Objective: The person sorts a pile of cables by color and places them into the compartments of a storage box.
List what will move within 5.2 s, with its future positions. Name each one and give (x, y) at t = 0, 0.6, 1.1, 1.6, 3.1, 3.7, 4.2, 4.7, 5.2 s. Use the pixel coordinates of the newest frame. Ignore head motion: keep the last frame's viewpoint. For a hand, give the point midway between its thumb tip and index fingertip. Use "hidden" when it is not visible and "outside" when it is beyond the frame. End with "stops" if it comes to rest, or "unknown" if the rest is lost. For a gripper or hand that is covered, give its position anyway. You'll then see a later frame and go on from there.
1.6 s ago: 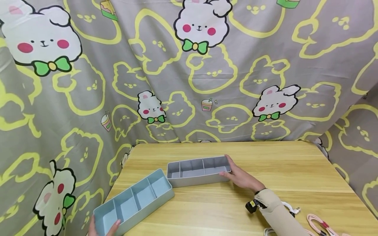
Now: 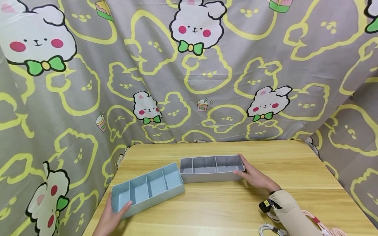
blue four-compartment storage box: (148, 190) (154, 185) (157, 183) (164, 179) (178, 174) (183, 173) (186, 172) stops
gray divided storage box: (212, 168) (217, 169) (222, 169) (227, 169) (243, 170) (247, 170) (251, 170) stops
left hand: (118, 197) (124, 191) (129, 186) (136, 181) (151, 173) (157, 171) (160, 168) stops
right hand: (238, 162) (244, 163) (248, 163) (255, 163) (272, 165) (277, 166) (281, 165) stops

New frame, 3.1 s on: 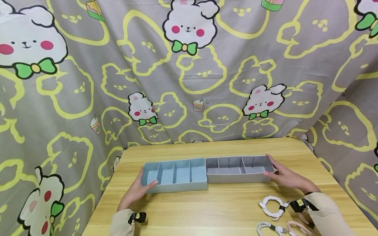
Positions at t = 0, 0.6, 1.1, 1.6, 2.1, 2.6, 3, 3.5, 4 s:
blue four-compartment storage box: (175, 175) (180, 174) (183, 172) stops
gray divided storage box: (239, 169) (244, 169) (247, 168) stops
left hand: (148, 174) (153, 172) (157, 170) stops
right hand: (268, 164) (273, 164) (276, 163) (276, 161) (276, 162) (276, 161) (276, 161) (276, 161) (280, 166)

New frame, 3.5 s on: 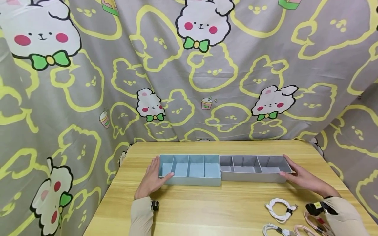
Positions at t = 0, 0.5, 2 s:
right hand: (285, 163) (288, 169) (319, 191)

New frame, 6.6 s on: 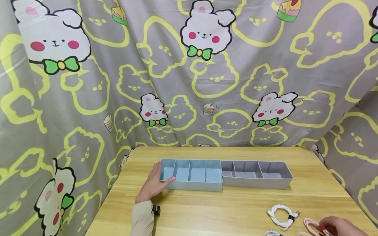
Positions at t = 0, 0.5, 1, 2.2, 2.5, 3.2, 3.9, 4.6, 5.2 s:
coiled pink cable with red strap: hidden hidden hidden (298, 207) (293, 203) (285, 196) (276, 190) (268, 184) (260, 180)

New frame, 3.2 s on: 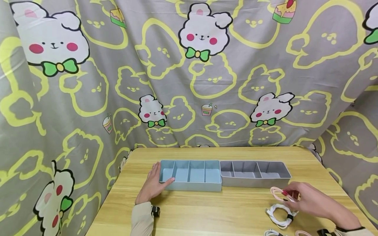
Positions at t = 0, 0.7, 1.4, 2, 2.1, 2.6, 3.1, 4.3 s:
coiled pink cable with red strap: (283, 195) (274, 189) (266, 183) (259, 179) (258, 179) (253, 175) (249, 172) (239, 168)
right hand: (284, 202) (274, 197) (267, 193) (261, 188) (260, 187) (254, 182) (251, 179) (241, 174)

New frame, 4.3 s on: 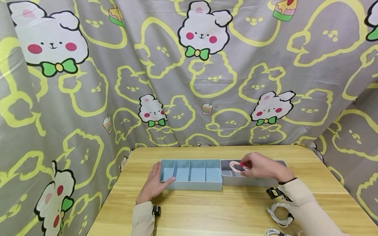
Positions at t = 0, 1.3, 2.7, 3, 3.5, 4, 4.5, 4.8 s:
coiled pink cable with red strap: (240, 167) (228, 165) (218, 163) (216, 163) (214, 164) stops
right hand: (242, 173) (231, 171) (220, 171) (219, 171) (217, 171) stops

